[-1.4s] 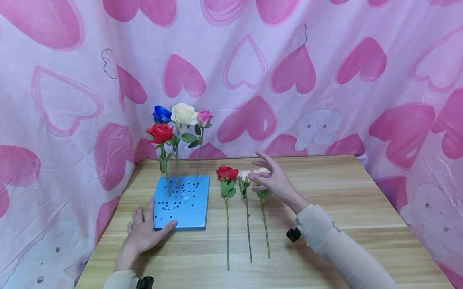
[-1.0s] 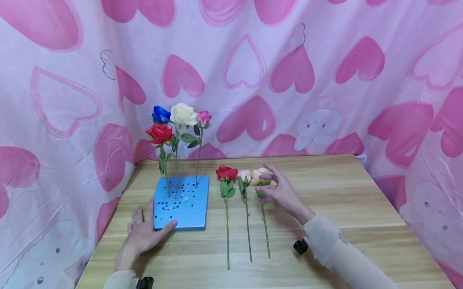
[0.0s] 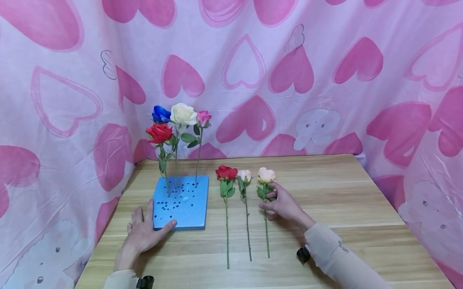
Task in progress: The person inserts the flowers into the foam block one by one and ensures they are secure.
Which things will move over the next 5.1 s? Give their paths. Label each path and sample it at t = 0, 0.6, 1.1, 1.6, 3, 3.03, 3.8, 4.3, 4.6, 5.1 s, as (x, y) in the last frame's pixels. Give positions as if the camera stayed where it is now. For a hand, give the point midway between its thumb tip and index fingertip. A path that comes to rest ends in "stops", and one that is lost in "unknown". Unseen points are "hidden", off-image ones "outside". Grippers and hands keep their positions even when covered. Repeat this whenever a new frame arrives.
peach rose: (265, 205) (264, 205) (266, 205) (267, 193) (263, 161) (263, 161) (241, 151) (222, 145) (214, 145) (198, 146)
right hand: (265, 197) (264, 203) (265, 205) (268, 193) (262, 162) (262, 162) (239, 150) (219, 147) (211, 148) (196, 150)

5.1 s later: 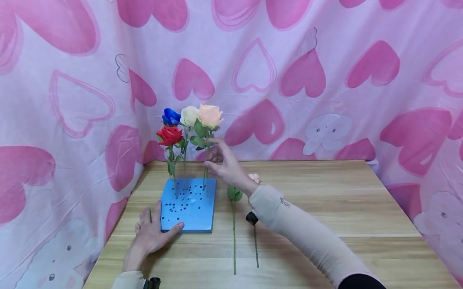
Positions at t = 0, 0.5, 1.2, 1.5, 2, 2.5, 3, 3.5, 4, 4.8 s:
peach rose: (207, 149) (198, 154) (197, 156) (194, 156) (187, 158) (187, 161) (187, 161) (197, 162) stops
right hand: (205, 153) (195, 157) (193, 159) (191, 159) (184, 160) (184, 164) (186, 173) (194, 173) (210, 167) (229, 163)

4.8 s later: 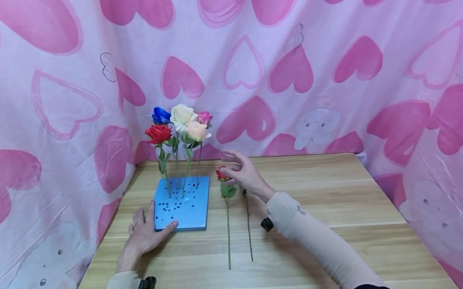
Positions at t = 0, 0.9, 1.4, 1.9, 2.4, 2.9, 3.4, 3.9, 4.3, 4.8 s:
small pale pink rose: (247, 207) (247, 207) (248, 210) (248, 209) (247, 209) (247, 204) (247, 188) (241, 175) (230, 165) (217, 160)
right hand: (221, 160) (247, 180) (248, 193) (246, 204) (245, 204) (248, 198) (248, 183) (241, 170) (231, 160) (217, 155)

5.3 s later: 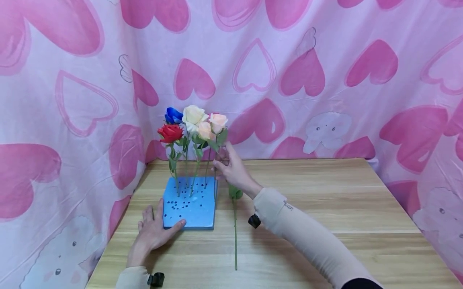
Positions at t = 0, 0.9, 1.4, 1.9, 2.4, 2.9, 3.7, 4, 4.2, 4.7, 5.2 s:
small pale pink rose: (216, 157) (205, 155) (204, 157) (206, 158) (209, 157) stops
right hand: (213, 152) (202, 154) (201, 156) (205, 156) (211, 159) (217, 159) (231, 164) (234, 166) (235, 167) (236, 172) (236, 187)

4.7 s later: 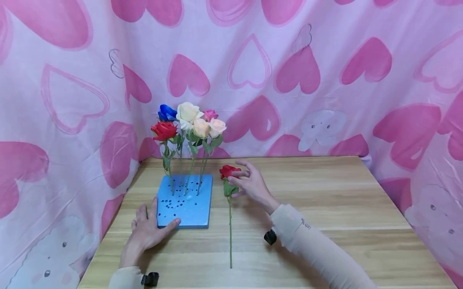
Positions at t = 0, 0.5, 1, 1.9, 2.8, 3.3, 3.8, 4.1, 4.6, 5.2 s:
red rose: (230, 207) (230, 207) (230, 208) (232, 208) (238, 193) (243, 175) (240, 159) (232, 155) (210, 156) (190, 159)
right hand: (232, 171) (231, 186) (229, 198) (229, 205) (238, 186) (243, 172) (239, 157) (230, 154) (207, 153) (188, 160)

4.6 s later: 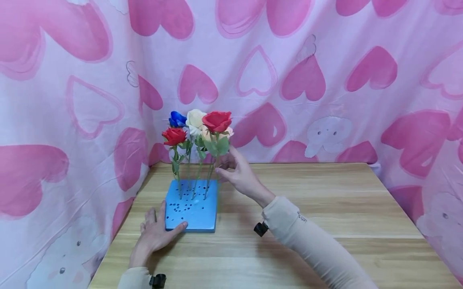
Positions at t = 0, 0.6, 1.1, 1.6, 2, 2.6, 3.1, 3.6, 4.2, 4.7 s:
red rose: (217, 160) (199, 162) (179, 163) (173, 165) (172, 167) (172, 166) (170, 165) (184, 164) stops
right hand: (214, 157) (196, 163) (177, 164) (171, 166) (170, 170) (169, 174) (167, 176) (179, 179) (192, 183) unknown

